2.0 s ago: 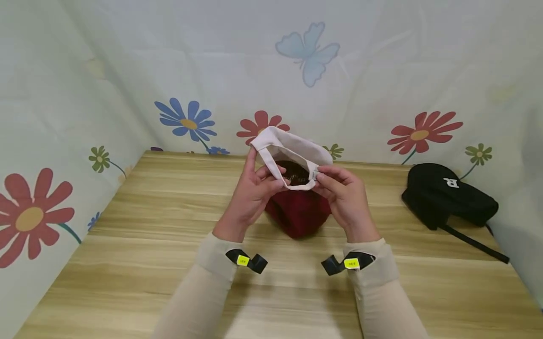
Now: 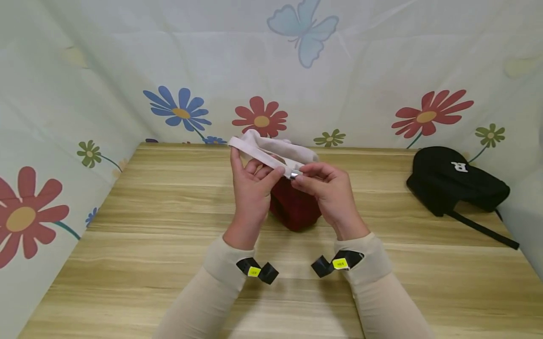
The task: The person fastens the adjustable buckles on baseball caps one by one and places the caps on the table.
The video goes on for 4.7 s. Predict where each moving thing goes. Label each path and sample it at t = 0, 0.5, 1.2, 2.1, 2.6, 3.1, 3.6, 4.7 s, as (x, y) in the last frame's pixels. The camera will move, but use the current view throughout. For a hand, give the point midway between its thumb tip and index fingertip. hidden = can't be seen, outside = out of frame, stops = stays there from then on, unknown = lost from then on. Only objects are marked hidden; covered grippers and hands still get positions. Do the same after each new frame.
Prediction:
left hand: (256, 153) (254, 154) (258, 156) (260, 155) (262, 155) (264, 156) (266, 158) (260, 156)

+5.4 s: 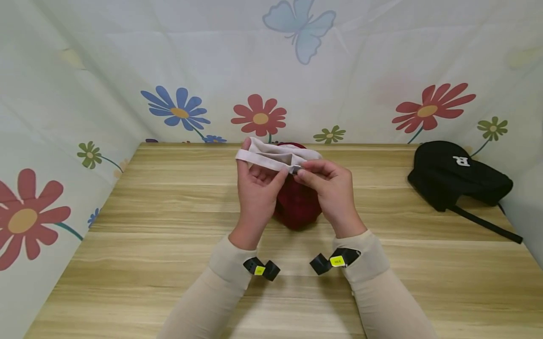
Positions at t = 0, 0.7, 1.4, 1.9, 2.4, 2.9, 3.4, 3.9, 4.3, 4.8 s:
left hand: (263, 156) (267, 157) (277, 164) (270, 162) (259, 158) (264, 159) (268, 161) (266, 160) (267, 161) (272, 163)
right hand: (294, 168) (293, 169) (294, 168) (296, 166) (289, 169) (285, 170) (284, 170) (286, 168) (283, 171) (287, 173)

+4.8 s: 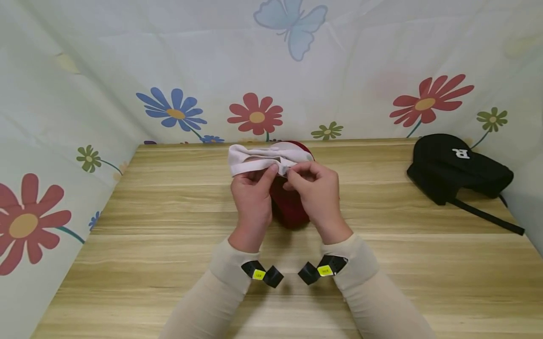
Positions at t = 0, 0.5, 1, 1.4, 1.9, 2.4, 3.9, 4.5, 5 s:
right hand: (283, 171) (285, 172) (291, 173) (294, 172) (287, 171) (287, 173) (295, 175) stops

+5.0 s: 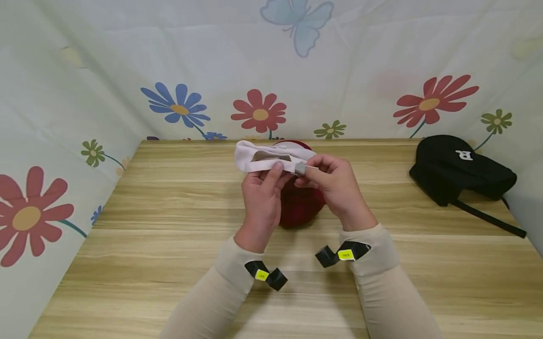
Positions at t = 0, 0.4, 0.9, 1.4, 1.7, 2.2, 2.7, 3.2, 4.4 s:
white baseball cap: (274, 155) (276, 152) (275, 152) (276, 151) (277, 150) (277, 149) (279, 147) stops
left hand: (273, 158) (261, 154) (255, 153) (246, 151) (249, 150) (249, 151) (251, 152) (253, 152) (257, 154)

